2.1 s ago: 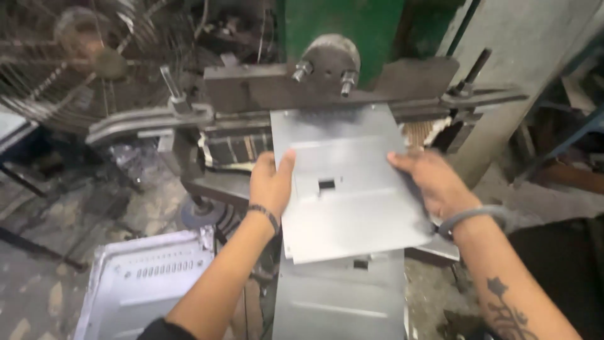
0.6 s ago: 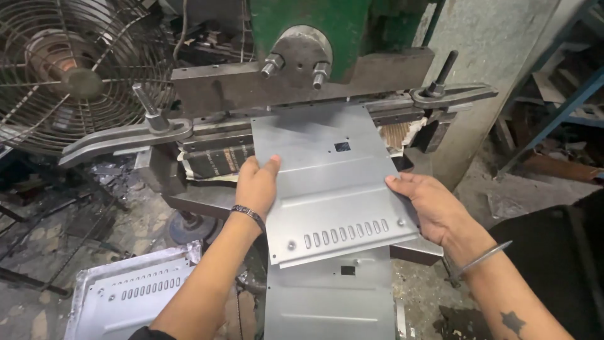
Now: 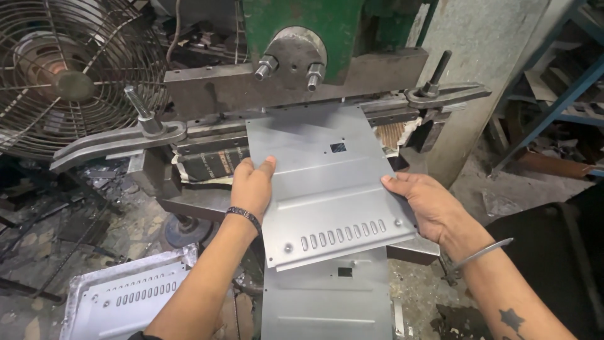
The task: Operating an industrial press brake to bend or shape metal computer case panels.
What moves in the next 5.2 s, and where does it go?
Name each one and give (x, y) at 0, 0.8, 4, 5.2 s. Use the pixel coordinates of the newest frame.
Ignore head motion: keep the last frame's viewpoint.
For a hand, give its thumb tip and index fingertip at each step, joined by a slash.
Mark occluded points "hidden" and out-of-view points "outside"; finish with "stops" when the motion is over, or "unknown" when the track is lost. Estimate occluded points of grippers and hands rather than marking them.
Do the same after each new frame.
grey vented metal panel: (327, 185) (321, 205) (323, 303) (323, 303)
grey vented metal panel: (132, 310) (132, 310) (115, 321) (324, 190)
left hand: (271, 159)/(275, 163) (269, 187)/(270, 178) outside (266, 156)/(280, 163)
right hand: (385, 178)/(376, 185) (371, 201)/(364, 193) (380, 236)/(368, 239) (371, 148)/(370, 154)

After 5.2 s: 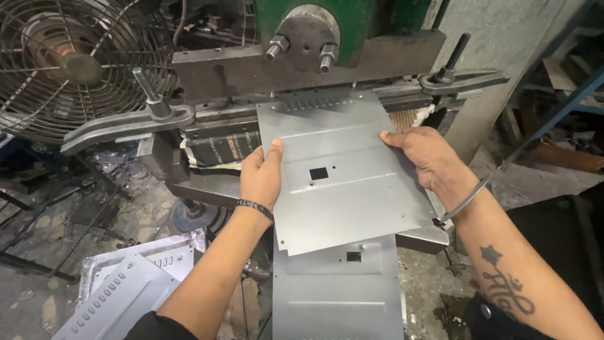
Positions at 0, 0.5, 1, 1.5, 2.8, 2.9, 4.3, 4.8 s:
grey vented metal panel: (340, 172) (342, 172) (329, 191) (291, 231) (346, 168) (346, 167) (332, 274) (336, 289)
grey vented metal panel: (123, 304) (123, 304) (123, 304) (123, 304) (123, 304) (123, 304) (123, 304) (169, 269)
left hand: (276, 140)/(290, 148) (277, 136)/(290, 143) (250, 125)/(258, 158) (343, 185)/(322, 178) (284, 134)/(289, 138) (284, 135)/(289, 139) (271, 244)/(263, 246) unknown
right hand: (384, 133)/(382, 140) (385, 131)/(381, 135) (431, 146)/(387, 164) (336, 218)/(324, 212) (403, 171)/(386, 171) (403, 170)/(386, 170) (398, 247)/(397, 251) (432, 229)/(418, 231)

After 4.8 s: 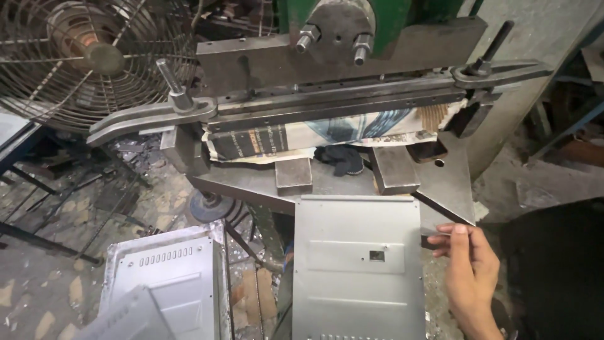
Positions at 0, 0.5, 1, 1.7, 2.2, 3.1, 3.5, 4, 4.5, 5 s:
grey vented metal panel: (200, 260) (227, 241) (383, 174) (382, 165) (380, 164) (355, 172) (363, 193) (297, 248) (368, 172) (367, 171)
right hand: (459, 229)/(444, 230) (383, 213)/(359, 215) (422, 150)/(411, 156) (413, 148)/(403, 155) (413, 143)/(405, 153) (417, 158)/(406, 160) (453, 168)/(412, 175) (360, 228)/(352, 221) (438, 161)/(421, 167) (431, 155)/(417, 161)

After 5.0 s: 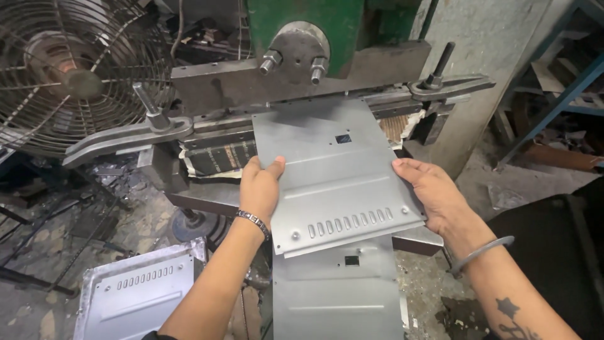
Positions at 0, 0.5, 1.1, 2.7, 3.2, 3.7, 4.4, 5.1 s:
grey vented metal panel: (335, 178) (334, 177) (327, 188) (336, 288) stops
grey vented metal panel: (140, 302) (140, 302) (140, 302) (140, 302) hidden hidden (330, 179) (329, 179)
left hand: (280, 158)/(284, 159) (279, 157)/(282, 155) (284, 177)/(277, 165) unknown
right hand: (397, 162)/(386, 168) (396, 162)/(387, 167) (382, 184)/(380, 183) (420, 244)/(417, 235) (415, 254)/(409, 245) (367, 225)/(342, 228) (386, 164)/(386, 170) (380, 170)/(376, 171)

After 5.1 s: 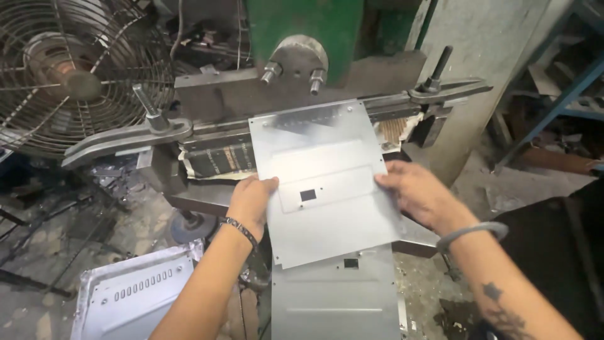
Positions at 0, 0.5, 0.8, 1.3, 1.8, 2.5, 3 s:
grey vented metal panel: (326, 184) (267, 252) (303, 238) (329, 182) (331, 184) (331, 183) (329, 240)
left hand: (272, 175)/(277, 175) (340, 201)/(302, 215) (325, 192)/(312, 151) (274, 163)/(281, 166) (275, 164)/(281, 165) (276, 168)/(279, 165) (279, 237)/(259, 216)
right hand: (376, 176)/(372, 176) (355, 227)/(334, 230) (349, 223)/(336, 217) (383, 167)/(370, 175) (383, 168)/(372, 176) (383, 165)/(374, 169) (377, 255)/(407, 227)

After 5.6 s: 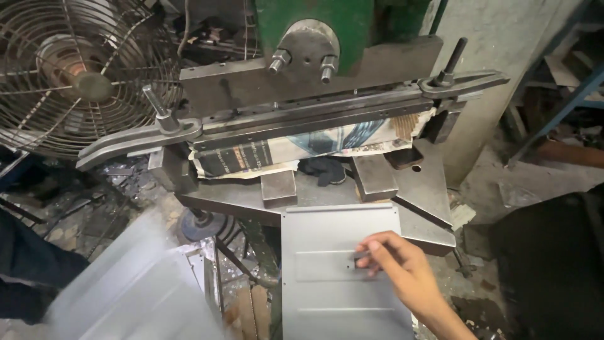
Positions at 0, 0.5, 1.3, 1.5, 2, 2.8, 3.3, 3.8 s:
grey vented metal panel: (137, 288) (344, 178) (349, 179) (351, 176) (332, 222) (351, 191) (352, 180) (353, 179)
left hand: (159, 327)/(160, 309) (289, 173)/(296, 171) (295, 172)/(301, 173) (295, 176)/(295, 178) (257, 169)/(264, 198) (300, 173)/(257, 148) (292, 161)/(292, 160) (292, 159)/(292, 159)
right hand: (376, 245)/(363, 247) (396, 160)/(390, 164) (399, 160)/(396, 164) (401, 160)/(394, 162) (412, 204)/(391, 213) (394, 179)/(380, 185) (396, 157)/(382, 163) (397, 155)/(382, 162)

